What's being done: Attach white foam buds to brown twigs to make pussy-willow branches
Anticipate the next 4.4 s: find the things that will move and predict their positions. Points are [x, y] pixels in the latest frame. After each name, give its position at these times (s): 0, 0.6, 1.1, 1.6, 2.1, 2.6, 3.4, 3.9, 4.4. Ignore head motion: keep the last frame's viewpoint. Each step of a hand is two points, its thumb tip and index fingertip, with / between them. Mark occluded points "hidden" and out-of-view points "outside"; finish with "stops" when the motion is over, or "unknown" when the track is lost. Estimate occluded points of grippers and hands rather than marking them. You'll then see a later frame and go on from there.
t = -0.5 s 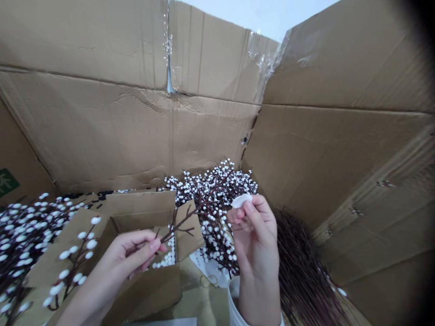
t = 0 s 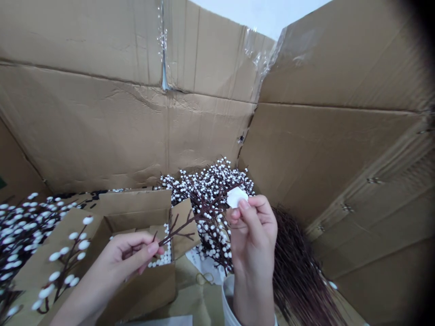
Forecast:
bare brown twig: [186, 224] [188, 221] [188, 220] [183, 215] [180, 214] [180, 209] [183, 209] [195, 222] [192, 219]
small white glue applicator scrap: [237, 197] [236, 200] [237, 199] [236, 201] [243, 201] [236, 199] [232, 203] [246, 197] [253, 199]
left hand: [165, 245]/[160, 260] [166, 244]/[161, 259] [165, 243]/[160, 259] [159, 236]/[158, 254] [150, 235]/[159, 241] [158, 241]/[145, 279] [158, 238]/[166, 249] [162, 244]/[151, 278] [162, 241]/[152, 276]
right hand: [239, 198]/[245, 208] [239, 201]/[246, 209] [241, 200]/[247, 208] [239, 202]/[246, 212] [247, 204]/[250, 211] [238, 207]/[244, 203] [234, 207]/[237, 203] [245, 205]/[248, 209] [252, 206]/[258, 207]

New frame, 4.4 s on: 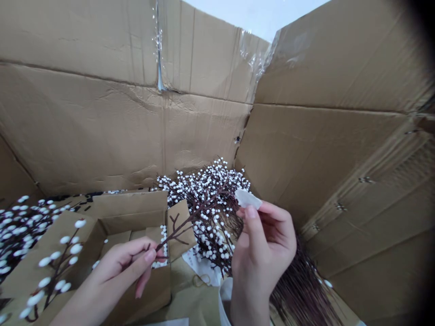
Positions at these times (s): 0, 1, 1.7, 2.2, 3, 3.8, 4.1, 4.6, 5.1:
bare brown twig: [188, 220] [193, 229] [192, 229] [191, 233] [191, 230] [191, 229] [189, 228] stops
small white glue applicator scrap: [247, 199] [244, 200] [241, 205] [213, 211] [219, 212] [230, 219] [202, 221] [189, 222] [193, 226]
left hand: [157, 244]/[146, 280] [160, 255]/[161, 275] [159, 251]/[166, 262] [157, 256]/[164, 264] [157, 254]/[165, 263] [158, 254]/[163, 271] [157, 253]/[158, 275] [158, 253]/[163, 270] [158, 252]/[164, 266]
right hand: [247, 206]/[253, 208] [243, 208]/[249, 212] [245, 211]/[253, 214] [217, 218]/[216, 220] [222, 217]/[224, 222] [233, 221]/[239, 226] [209, 226]/[204, 227] [199, 227]/[190, 232] [196, 230]/[190, 234]

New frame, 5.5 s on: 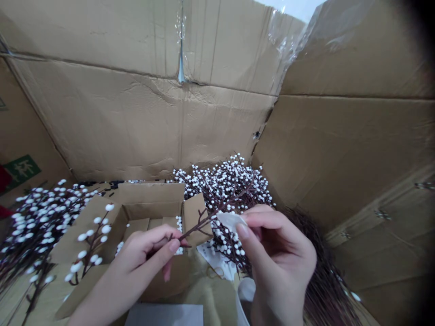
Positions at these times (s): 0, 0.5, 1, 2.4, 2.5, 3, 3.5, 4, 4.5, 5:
bare brown twig: [207, 219] [208, 222] [203, 217] [200, 208] [200, 206] [201, 210] [199, 210] [199, 211] [199, 206] [191, 201]
small white glue applicator scrap: [231, 221] [206, 218] [205, 222] [209, 227] [208, 226] [202, 216] [211, 209] [209, 210] [208, 243] [217, 227]
left hand: [179, 239]/[182, 255] [182, 241]/[185, 255] [176, 235]/[176, 256] [171, 232]/[177, 237] [171, 233]/[178, 235] [173, 235]/[180, 237] [173, 233]/[179, 234] [173, 234]/[181, 234] [171, 235]/[179, 233] [170, 233]/[179, 242]
right hand: [234, 223]/[236, 227] [221, 226]/[210, 230] [219, 233]/[209, 237] [227, 234]/[213, 234] [224, 231]/[212, 231] [218, 229]/[201, 227] [225, 221]/[210, 218] [223, 221]/[209, 220] [223, 247]/[207, 255] [228, 236]/[221, 236]

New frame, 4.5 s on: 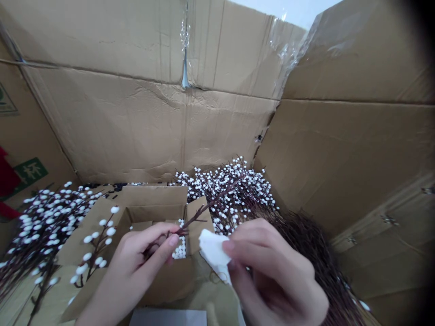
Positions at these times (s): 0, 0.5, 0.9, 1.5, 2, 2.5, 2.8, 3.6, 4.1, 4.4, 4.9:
bare brown twig: [203, 209] [195, 204] [189, 191] [192, 196] [194, 200] [193, 201] [194, 200] [189, 198] [185, 190] [184, 189] [181, 189]
small white glue applicator scrap: [214, 246] [223, 230] [230, 218] [197, 218] [192, 223] [187, 237] [189, 221] [237, 212] [202, 221] [188, 222] [189, 222]
left hand: [175, 238]/[183, 236] [175, 236]/[183, 245] [174, 220]/[184, 226] [175, 229]/[185, 226] [175, 233]/[183, 250] [174, 231]/[185, 232] [175, 234]/[183, 245] [172, 233]/[182, 223] [177, 225]/[179, 245] [178, 224]/[175, 252] [174, 224]/[171, 250]
right hand: [229, 251]/[215, 258] [233, 240]/[228, 239] [238, 228]/[236, 226] [214, 226]/[198, 228] [211, 230]/[192, 234] [207, 241]/[188, 248] [206, 230]/[187, 234] [240, 221]/[244, 219] [215, 227]/[206, 233] [202, 228]/[192, 233] [203, 226]/[193, 232]

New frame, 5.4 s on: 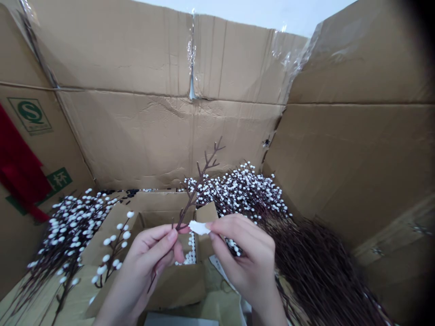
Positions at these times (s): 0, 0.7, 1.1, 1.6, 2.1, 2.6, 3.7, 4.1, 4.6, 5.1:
bare brown twig: [193, 195] [206, 202] [206, 202] [192, 195] [172, 180] [153, 199] [129, 209] [122, 212] stops
small white glue applicator scrap: [200, 227] [204, 224] [204, 228] [228, 225] [209, 305] outside outside outside outside outside
left hand: [190, 229]/[184, 255] [189, 232]/[186, 265] [188, 233]/[184, 269] [179, 230]/[181, 251] [157, 223]/[165, 220] [147, 224]/[159, 218] unknown
right hand: [216, 231]/[203, 237] [223, 229]/[207, 230] [222, 234]/[207, 234] [229, 230]/[232, 234] [210, 309]/[216, 316] outside outside outside outside outside

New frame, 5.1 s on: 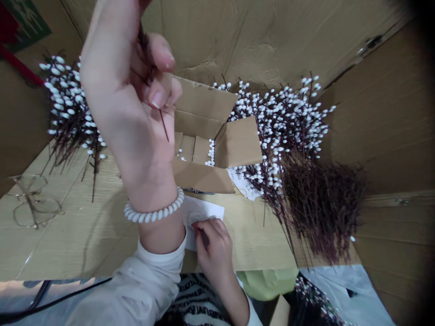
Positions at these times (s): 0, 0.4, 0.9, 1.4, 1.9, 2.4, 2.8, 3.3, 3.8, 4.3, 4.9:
bare brown twig: [142, 36] hidden hidden hidden outside [310, 29] [321, 23] [333, 26] [353, 61] [343, 41] [331, 21]
small white glue applicator scrap: [194, 219] [222, 227] [303, 225] hidden hidden hidden hidden hidden hidden hidden hidden
right hand: [202, 230]/[191, 231] [228, 225]/[227, 215] [334, 233]/[315, 226] unknown

